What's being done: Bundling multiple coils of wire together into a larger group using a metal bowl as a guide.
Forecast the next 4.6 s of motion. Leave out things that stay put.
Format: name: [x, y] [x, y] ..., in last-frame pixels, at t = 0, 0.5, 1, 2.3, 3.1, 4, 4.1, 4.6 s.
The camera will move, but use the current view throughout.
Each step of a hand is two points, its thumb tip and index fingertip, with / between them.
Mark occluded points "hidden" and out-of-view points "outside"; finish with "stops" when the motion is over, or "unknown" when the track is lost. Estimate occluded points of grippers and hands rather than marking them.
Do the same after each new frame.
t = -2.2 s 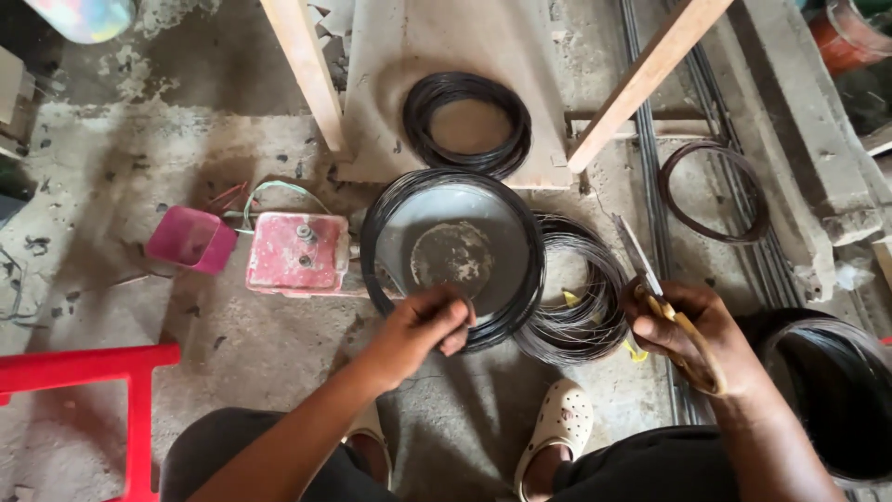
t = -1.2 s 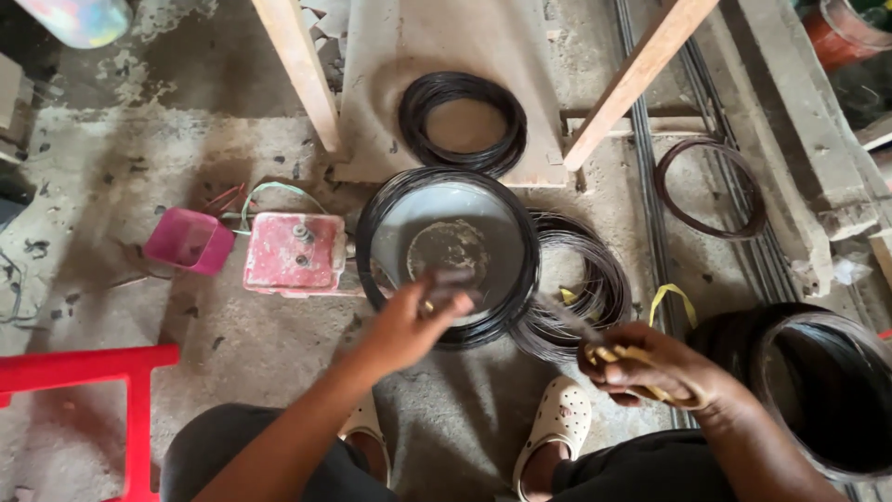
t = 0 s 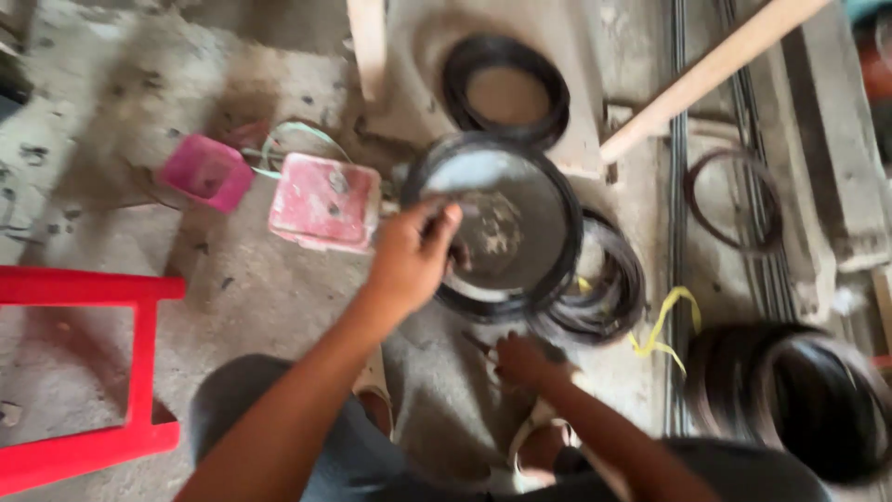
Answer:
large black wire coil: [491, 227] [491, 227] [491, 227] [498, 232] [487, 235] [503, 233] [512, 229] [501, 210]
left hand: [461, 210]/[465, 204] [492, 252]/[506, 237] [582, 306]/[587, 317] [583, 323]/[550, 258] [545, 293]/[546, 267] [565, 298]/[574, 258] [574, 299]/[578, 258] [613, 253]/[567, 187]
right hand: [496, 372]/[505, 353] [508, 369]/[497, 370] [593, 289]/[570, 279] [606, 254]/[602, 257] [569, 266]/[567, 269] [588, 255]/[588, 255] [594, 244]/[594, 246] [609, 218]/[586, 209]

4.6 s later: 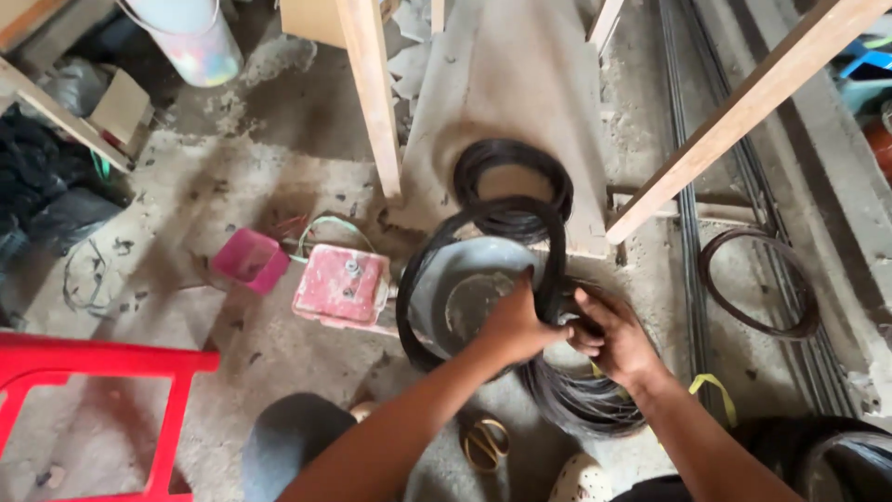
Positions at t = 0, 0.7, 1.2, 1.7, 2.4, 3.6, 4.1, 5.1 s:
large black wire coil: [482, 289] [464, 268] [448, 227] [467, 203] [486, 232] [588, 310] [588, 347] [615, 368]
left hand: [580, 330]/[541, 268] [531, 286]/[519, 274] [478, 248]/[460, 245] [441, 287]/[441, 289] [500, 263]/[483, 291] [472, 389]/[459, 375] [510, 431]/[500, 414] [518, 458]/[529, 427]
right hand: [580, 297]/[562, 288] [543, 331]/[557, 302] [551, 334]/[562, 308] [539, 342]/[562, 320] [566, 324]/[575, 310] [640, 290]/[631, 310] [650, 301]/[655, 296] [696, 308]/[695, 313]

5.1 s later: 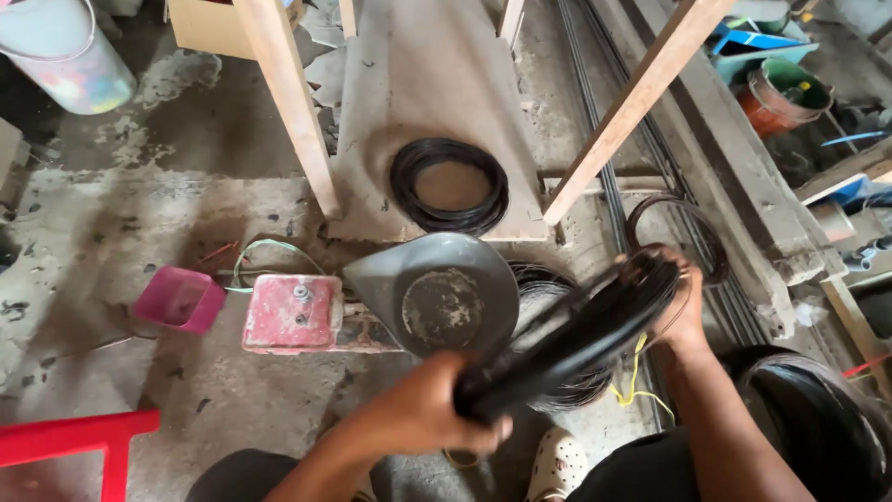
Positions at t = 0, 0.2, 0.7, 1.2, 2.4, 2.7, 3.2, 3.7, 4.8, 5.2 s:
large black wire coil: [571, 339] [553, 306] [473, 254] [454, 233] [500, 254] [500, 262] [499, 271] [498, 273] [489, 264] [490, 261]
left hand: [498, 443]/[504, 412] [478, 355]/[472, 340] [426, 274]/[411, 268] [415, 258]/[402, 257] [478, 274]/[469, 255] [473, 284]/[467, 265] [479, 297]/[459, 276] [477, 298]/[449, 290] [467, 287]/[458, 268] [462, 283]/[452, 269]
right hand: [631, 271]/[631, 275] [623, 265]/[632, 258] [601, 256]/[625, 225] [539, 294]/[526, 289] [512, 303]/[501, 295] [512, 292]/[502, 291] [507, 292]/[498, 291] [493, 301]/[483, 297] [479, 303]/[473, 303] [515, 306]/[515, 292]

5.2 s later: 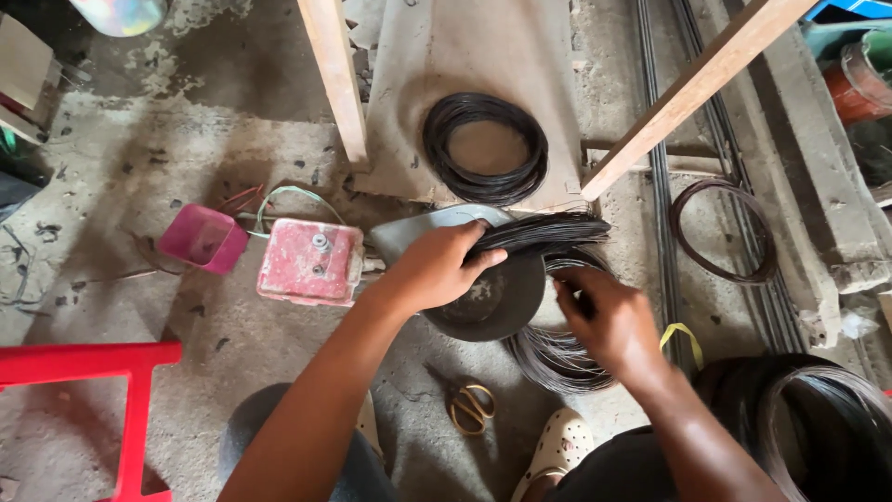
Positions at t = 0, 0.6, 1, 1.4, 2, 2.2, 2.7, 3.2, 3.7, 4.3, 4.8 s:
large black wire coil: [530, 237] [531, 251] [528, 250] [530, 250] [533, 244] [531, 244] [525, 236] [526, 240] [511, 243] [508, 246] [471, 263]
left hand: [497, 258]/[486, 240] [505, 271]/[496, 251] [503, 269]/[495, 248] [503, 266]/[495, 244] [506, 265]/[495, 243] [504, 267]/[494, 245] [490, 251]/[482, 236] [493, 256]/[486, 234] [499, 258]/[490, 239] [504, 260]/[496, 238] [475, 217]/[478, 228]
right hand: [551, 289]/[553, 274] [552, 227]/[561, 221] [516, 219]/[509, 211] [610, 183]/[590, 195] [534, 208]/[501, 206] [536, 202]/[505, 197] [518, 248]/[507, 249] [532, 252]/[538, 261] [521, 246]/[533, 227] [527, 236]/[520, 233] [526, 243]/[517, 238]

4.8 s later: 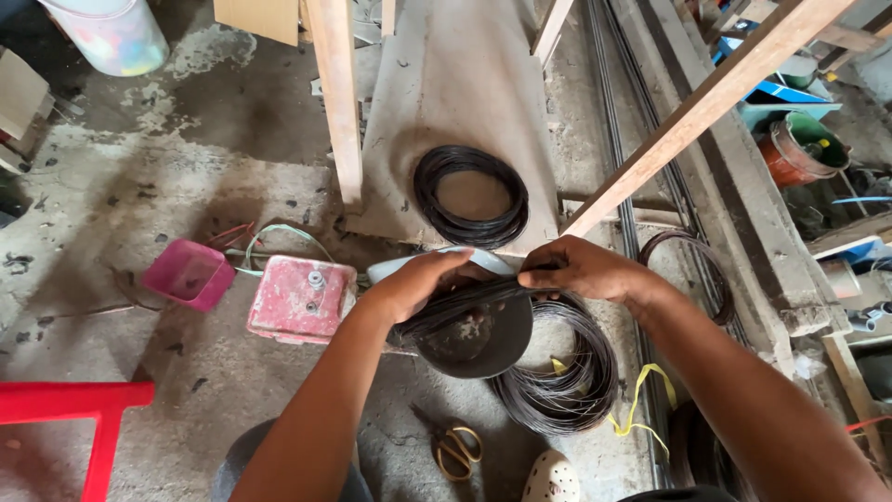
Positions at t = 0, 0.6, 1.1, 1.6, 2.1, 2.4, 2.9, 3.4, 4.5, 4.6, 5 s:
large black wire coil: [471, 300] [478, 300] [492, 288] [499, 285] [498, 284] [493, 290] [512, 300] [509, 303] [530, 303] [537, 303] [537, 288]
left hand: [480, 256]/[476, 267] [504, 284]/[496, 289] [501, 312]/[493, 286] [478, 291]/[483, 274] [498, 313]/[491, 273] [506, 335]/[485, 288] [503, 306]/[483, 333] [511, 313]/[491, 336] [516, 305]/[497, 321] [519, 306]/[495, 307] [524, 296]/[496, 291]
right hand: [521, 282]/[511, 277] [521, 283]/[513, 277] [521, 277]/[515, 278] [521, 278]/[511, 275] [521, 278]/[512, 273] [522, 279]/[512, 274] [526, 298]/[517, 287] [530, 303]/[519, 291] [578, 339]/[605, 274] [585, 326]/[624, 267] [610, 322]/[648, 271]

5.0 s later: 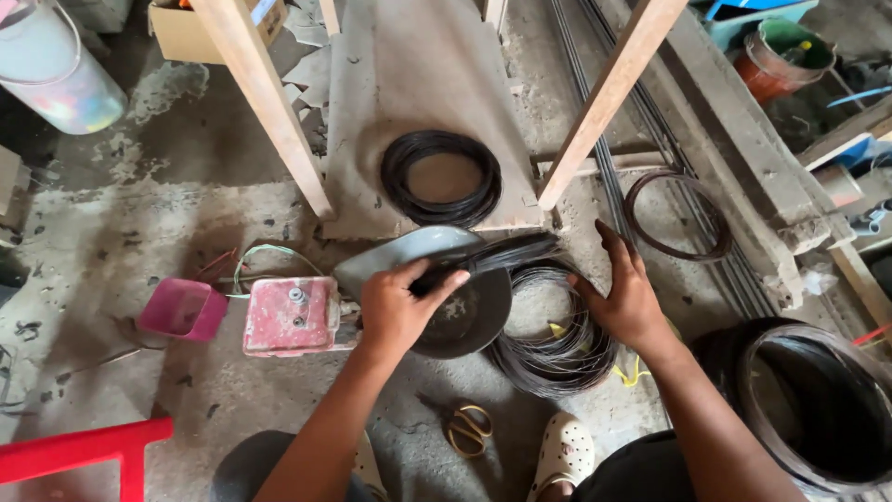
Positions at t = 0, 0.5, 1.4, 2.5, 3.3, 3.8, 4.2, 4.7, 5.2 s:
large black wire coil: [477, 262] [459, 244] [427, 207] [482, 245] [515, 258] [489, 257] [484, 248] stops
left hand: [463, 273]/[439, 272] [434, 252]/[417, 257] [239, 240]/[296, 256] [313, 254]/[352, 275] [337, 256]/[376, 298] [320, 265]/[364, 306] [325, 262]/[364, 304] stops
right hand: [568, 281]/[598, 222] [561, 286]/[585, 231] [615, 291]/[593, 237] [659, 271]/[603, 282] [675, 268]/[631, 292] [706, 273]/[618, 286] [678, 272]/[627, 303] [679, 278]/[636, 316] [692, 283]/[629, 310]

